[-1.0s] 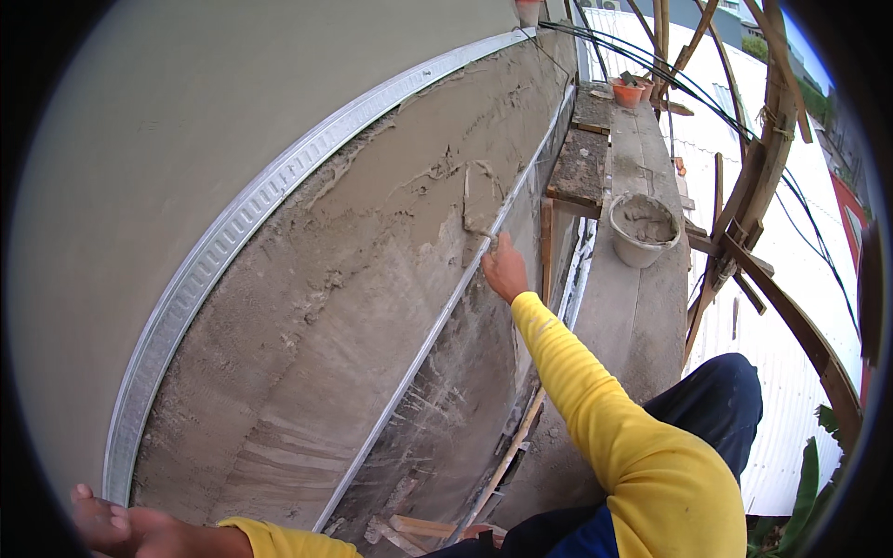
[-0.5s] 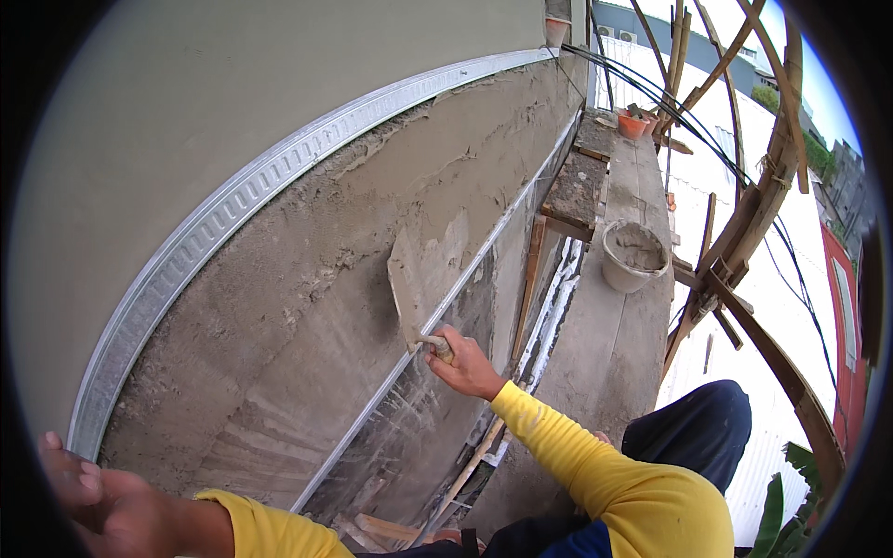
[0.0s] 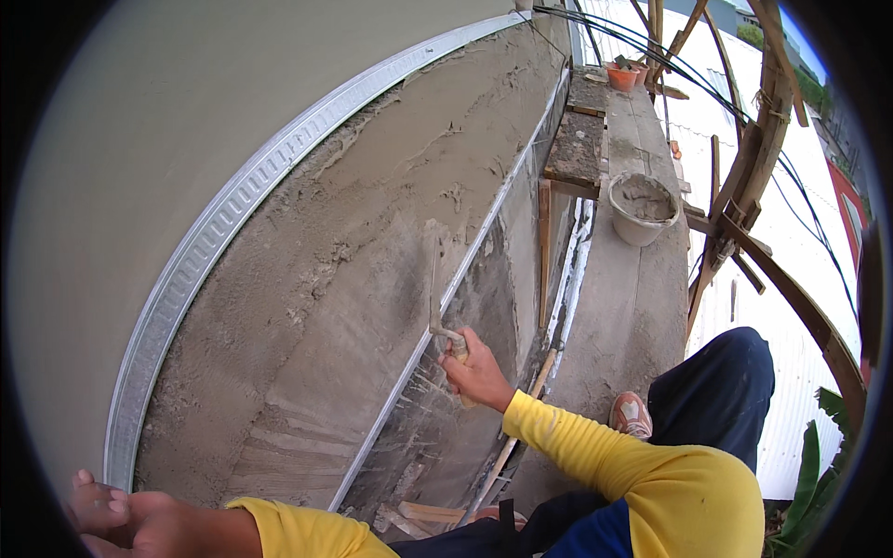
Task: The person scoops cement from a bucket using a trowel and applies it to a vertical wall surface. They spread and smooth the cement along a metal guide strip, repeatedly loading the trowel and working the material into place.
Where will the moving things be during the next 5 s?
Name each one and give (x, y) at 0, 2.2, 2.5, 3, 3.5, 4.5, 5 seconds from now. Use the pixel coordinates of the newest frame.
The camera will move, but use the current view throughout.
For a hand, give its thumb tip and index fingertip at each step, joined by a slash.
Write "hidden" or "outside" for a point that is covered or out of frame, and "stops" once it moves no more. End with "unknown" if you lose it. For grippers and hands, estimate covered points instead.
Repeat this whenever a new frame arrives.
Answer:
wooden-handled steel trowel: (438, 300) (648, 194) (638, 209) (645, 197) (658, 201) (498, 181) (434, 199)
left hand: (77, 493)/(76, 492) (284, 288)/(285, 257) (606, 159)/(532, 141) (582, 107)/(511, 80) (602, 202)/(522, 134) (530, 507)/(508, 479) (507, 496)/(489, 469)
right hand: (443, 350)/(450, 339) (663, 215)/(666, 212) (662, 219)/(670, 219) (664, 215)/(669, 227) (668, 223)/(674, 226) (519, 213)/(540, 212) (465, 221)/(491, 218)

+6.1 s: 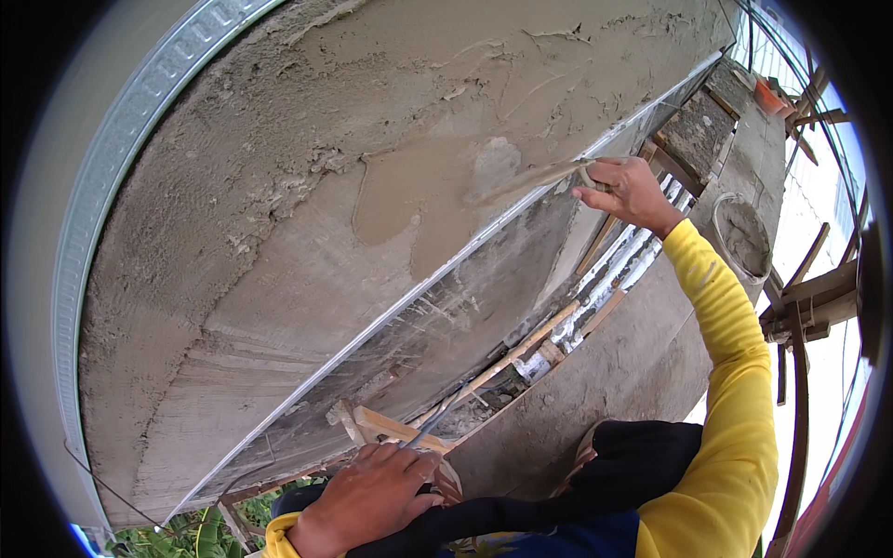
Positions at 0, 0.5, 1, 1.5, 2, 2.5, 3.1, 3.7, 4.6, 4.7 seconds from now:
wooden-handled steel trowel: (541, 179) (575, 149) (516, 157) (533, 180) (540, 173) (573, 135) (571, 167) (746, 255) (751, 232) (741, 201)
left hand: (437, 500)/(443, 457) (442, 504)/(438, 459) (447, 505)/(442, 459) (444, 503)/(438, 458) (448, 499)/(441, 455) (447, 498)/(438, 454) (450, 475)/(448, 441) (444, 462)/(455, 421) (454, 460)/(453, 421) (455, 462)/(453, 423)
right hand: (576, 194)/(604, 185) (607, 162)/(630, 161) (556, 170)/(583, 173) (573, 177)/(596, 173) (575, 169)/(604, 172) (605, 150)/(615, 158) (608, 186)/(616, 193) (765, 274)/(764, 280) (754, 260)/(764, 256) (746, 254)/(758, 250)

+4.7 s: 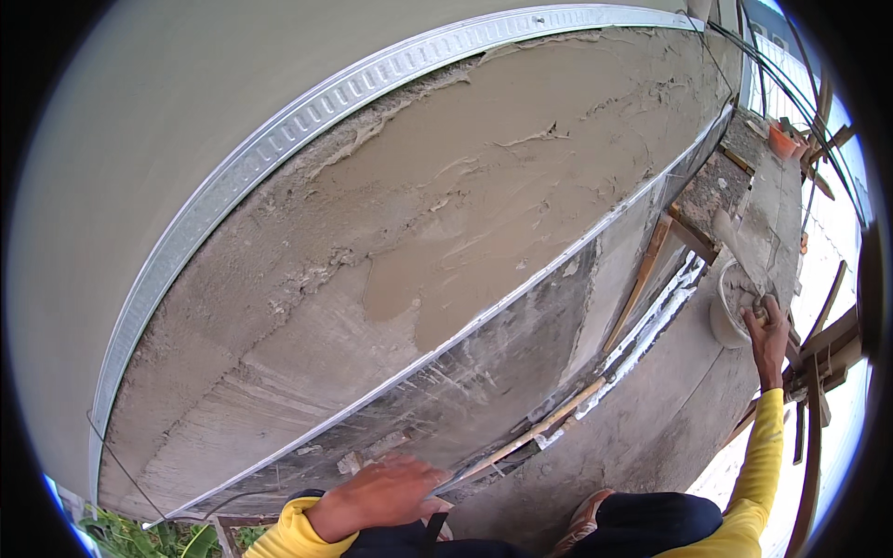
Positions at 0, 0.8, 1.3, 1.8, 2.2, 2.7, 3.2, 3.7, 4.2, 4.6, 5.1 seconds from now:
wooden-handled steel trowel: (741, 258) (485, 268) (568, 147) (590, 171) (525, 128) (565, 168) (303, 304) (390, 197) (602, 151) (362, 325) (445, 243)
left hand: (441, 508)/(445, 475) (429, 550)/(438, 519) (416, 542)/(426, 509) (417, 543)/(424, 511) (409, 542)/(415, 508) (401, 543)/(405, 506) (399, 548)/(404, 511) (391, 537)/(400, 506) (384, 546)/(397, 512) (391, 541)/(397, 511) (380, 546)/(393, 508)
right hand: (747, 312)/(760, 306) (523, 301)/(545, 282) (567, 226)/(592, 226) (576, 235)/(588, 243) (516, 218)/(539, 211) (557, 207)/(546, 230) (358, 344)/(386, 359) (421, 274)/(456, 274) (607, 175)/(594, 201) (418, 338)/(444, 353) (478, 284)/(501, 285)

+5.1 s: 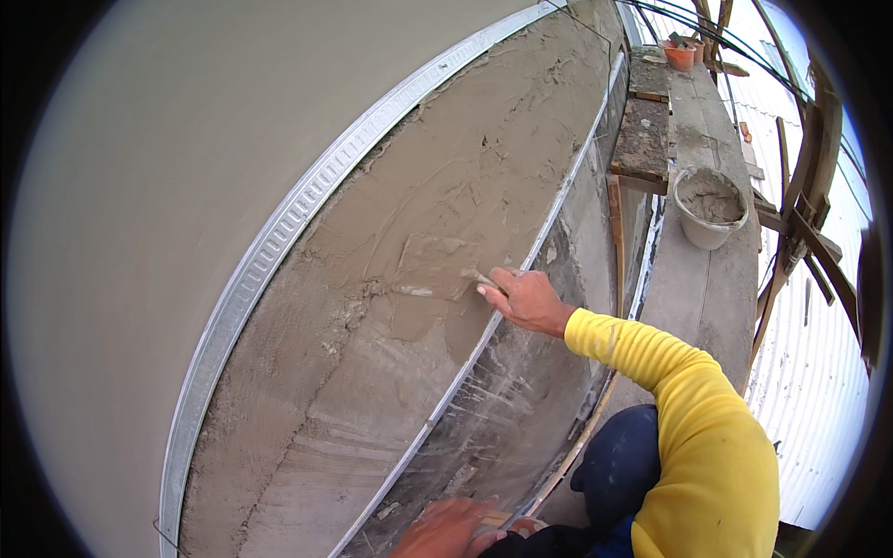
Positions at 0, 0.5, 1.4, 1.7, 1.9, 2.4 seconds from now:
wooden-handled steel trowel: (445, 269) (543, 194) (513, 247) (554, 198) (501, 293) (641, 256)
left hand: (494, 545)/(492, 506) (504, 542)/(497, 507) (500, 535)/(497, 510) (503, 539)/(499, 509) (511, 537)/(510, 508) (517, 511)/(508, 488)
right hand: (485, 291)/(503, 285) (547, 215)/(551, 236) (531, 274)/(544, 276) (556, 220)/(556, 239) (508, 317)/(511, 337) (628, 304)/(635, 298)

